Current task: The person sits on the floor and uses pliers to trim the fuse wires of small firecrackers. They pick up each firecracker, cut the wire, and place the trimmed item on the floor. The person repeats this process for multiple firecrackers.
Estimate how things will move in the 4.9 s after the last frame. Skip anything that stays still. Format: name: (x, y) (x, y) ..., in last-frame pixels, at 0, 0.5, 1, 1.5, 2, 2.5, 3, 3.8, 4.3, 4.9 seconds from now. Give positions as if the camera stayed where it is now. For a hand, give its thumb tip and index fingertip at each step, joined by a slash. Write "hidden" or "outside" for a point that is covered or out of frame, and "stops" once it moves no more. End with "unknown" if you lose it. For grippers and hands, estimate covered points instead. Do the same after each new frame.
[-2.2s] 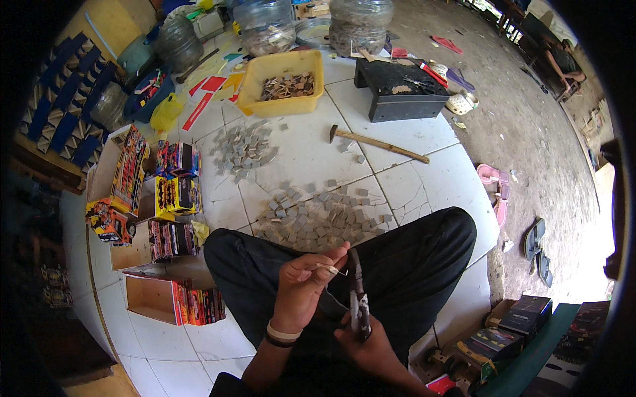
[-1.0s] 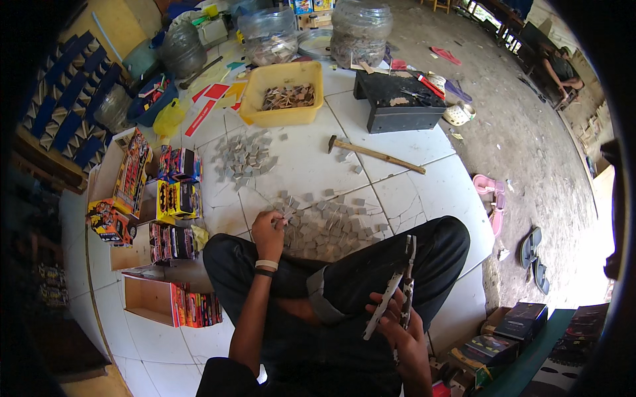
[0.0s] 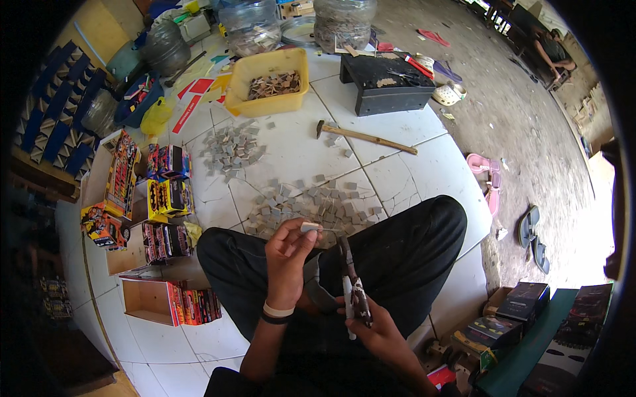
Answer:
pliers with worn white handles: (353, 283) (352, 282) (351, 282) (345, 287) (359, 284) (353, 289) (354, 291) stops
small gray square firecracker: (310, 228) (322, 241) (321, 243) (318, 248) (300, 237) (309, 242) stops
left hand: (314, 234)/(310, 224) (326, 245)/(322, 236) (323, 246)/(320, 237) (320, 250)/(319, 238) (300, 243)/(304, 235) (308, 246)/(313, 241) (309, 245)/(313, 241) (307, 247)/(312, 241) (304, 249)/(310, 245) (304, 248)/(309, 245)
right hand: (346, 324)/(344, 293) (346, 324)/(347, 287) (345, 323)/(349, 285) (354, 320)/(355, 270) (357, 314)/(363, 268) (354, 318)/(356, 273) stops

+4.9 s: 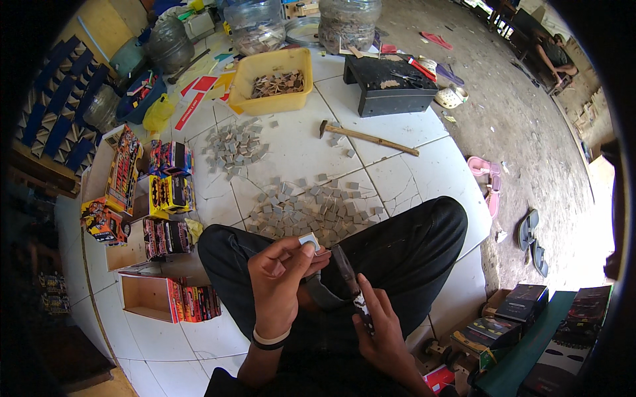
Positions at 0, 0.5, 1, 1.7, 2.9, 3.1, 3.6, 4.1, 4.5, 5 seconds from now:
pliers with worn white handles: (357, 294) (357, 294) (349, 312) (340, 309) (348, 293) stops
small gray square firecracker: (309, 242) (309, 242) (316, 261) (302, 262) (317, 264) (319, 264) (319, 264) (316, 266) stops
left hand: (308, 245)/(312, 242) (308, 246)/(312, 241) (309, 272)/(338, 262) (310, 278)/(319, 268) (320, 269)/(318, 264) (322, 270)/(321, 264) (322, 269)/(321, 263) (319, 271)/(318, 265) stops
right hand: (356, 318)/(359, 275) (356, 320)/(360, 275) (358, 351)/(337, 313) (353, 335)/(343, 289) (346, 333)/(338, 291) (347, 334)/(338, 293) (347, 335)/(337, 294) (344, 337)/(336, 300) (343, 338)/(335, 300) (342, 340)/(331, 306)

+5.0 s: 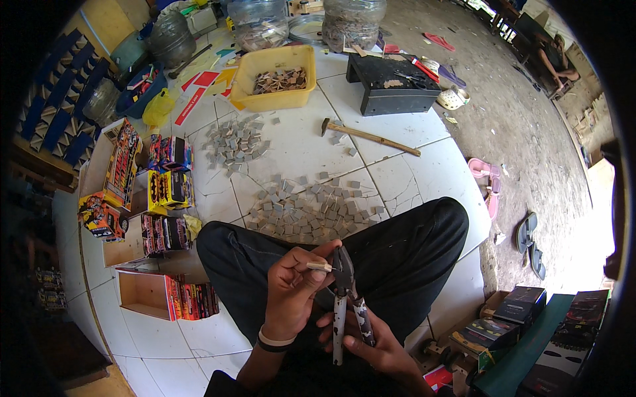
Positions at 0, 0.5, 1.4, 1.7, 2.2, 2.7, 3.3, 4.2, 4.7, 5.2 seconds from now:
pliers with worn white handles: (349, 298) (349, 301) (444, 257) (445, 255) (369, 275) (365, 280) (361, 283) (345, 288) (357, 292) (356, 292)
small gray square firecracker: (319, 267) (328, 268) (440, 157) stops
small gray square firecracker: hidden hidden (325, 177) (321, 173) (339, 234) (339, 243) (335, 246) (316, 245) stops
left hand: (321, 271)/(320, 266) (330, 271)/(330, 268) (325, 178)/(323, 171) (332, 176)/(330, 169) (346, 234)/(346, 225) (343, 243)/(346, 232) (337, 247)/(342, 235) (321, 247)/(321, 234) (312, 244)/(320, 243) (315, 245)/(323, 246)
right hand: (344, 340)/(332, 306) (322, 340)/(332, 340) (437, 283)/(429, 257) (429, 284)/(429, 257) (361, 317)/(372, 274) (359, 320)/(368, 276) (356, 321)/(364, 278) (349, 320)/(353, 272) (356, 319)/(359, 274) (356, 319)/(357, 273)

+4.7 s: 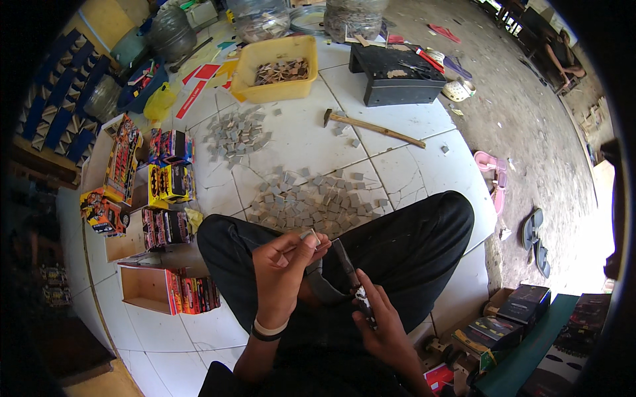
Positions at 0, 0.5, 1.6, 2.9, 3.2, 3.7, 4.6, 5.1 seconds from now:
pliers with worn white handles: (358, 288) (357, 288) (347, 307) (349, 293) (350, 291) (350, 293) (418, 201) (474, 190)
small gray square firecracker: (310, 238) (311, 239) (308, 264) (316, 265) (318, 264) (318, 265) (330, 147) hidden
left hand: (312, 238)/(320, 237) (315, 239)/(323, 241) (317, 275)/(334, 263) (321, 270)/(320, 266) (323, 269)/(321, 261) (324, 270)/(322, 262) (334, 153)/(331, 145) (442, 164)/(451, 154)
right hand: (357, 315)/(360, 269) (356, 316)/(358, 268) (356, 347)/(342, 298) (348, 331)/(344, 288) (349, 330)/(343, 287) (347, 331)/(339, 293) (413, 217)/(395, 205) (473, 197)/(470, 180)

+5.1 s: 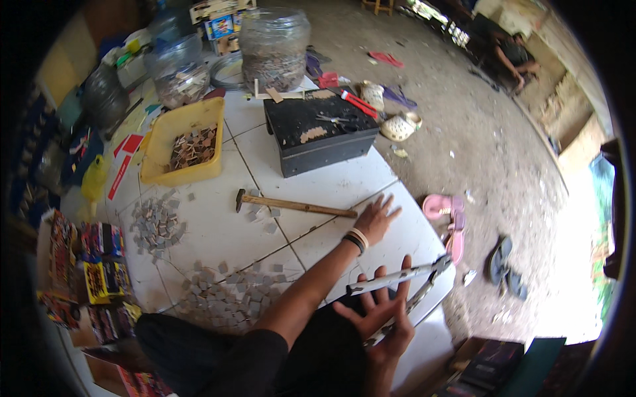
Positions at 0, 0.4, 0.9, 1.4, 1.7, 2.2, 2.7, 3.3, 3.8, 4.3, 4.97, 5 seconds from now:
pliers with worn white handles: (410, 283) (407, 274) (388, 273) (289, 348) (259, 376) (250, 382) (249, 382) (247, 382) (256, 390) (257, 392) stops
small gray square firecracker: hidden hidden (221, 266) (200, 299) (201, 345) (203, 354) (209, 354) (202, 357) (190, 356) (193, 360) (190, 366) (191, 366)
left hand: (384, 223)/(394, 210) (330, 230)/(338, 217) (222, 269)/(221, 257) (205, 306)/(199, 295) (207, 349)/(200, 339) (206, 356)/(201, 347) (212, 357)/(205, 349) (203, 358)/(197, 348) (190, 359)/(188, 344) (195, 364)/(193, 350) (189, 368)/(193, 356) (189, 368)/(193, 356)
right hand: (406, 302)/(409, 262) (394, 296)/(399, 257) (376, 303)/(379, 257) (283, 384)/(294, 350) outside/(265, 375) outside/(255, 381) outside/(253, 381) outside/(245, 376) outside/(251, 382) outside/(251, 386) outside/(254, 389) outside/(255, 389)

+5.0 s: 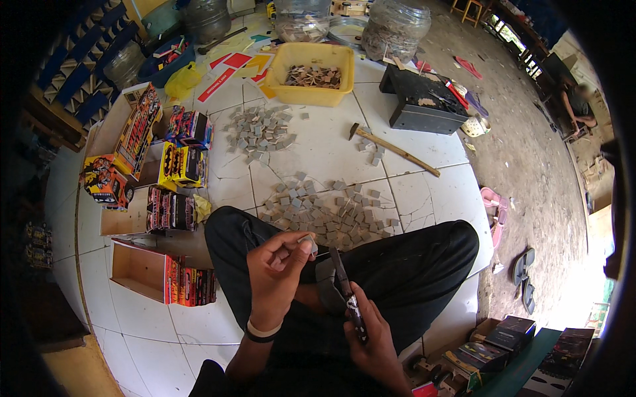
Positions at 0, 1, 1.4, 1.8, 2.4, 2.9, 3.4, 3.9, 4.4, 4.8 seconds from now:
pliers with worn white handles: (349, 296) (353, 296) (350, 305) (344, 309) (347, 296) (347, 295) (347, 298) (346, 302) (354, 289) (420, 263)
small gray square firecracker: (308, 244) (312, 243) (313, 257) (314, 270) (305, 244) (317, 263) (317, 265) (319, 269) (329, 260) hidden
left hand: (310, 244)/(312, 236) (322, 254)/(324, 259) (323, 269)/(336, 254) (320, 281)/(333, 268) (305, 253)/(312, 249) (321, 269)/(318, 265) (324, 272)/(322, 266) (325, 277)/(324, 270) (334, 267)/(337, 259) (341, 186)/(342, 185)
right hand: (348, 327)/(353, 285) (352, 327)/(359, 283) (350, 349)/(349, 297) (346, 342)/(347, 297) (345, 338)/(351, 287) (344, 341)/(342, 294) (344, 343)/(340, 296) (335, 341)/(321, 326) (338, 316)/(344, 312) (404, 287)/(407, 269)

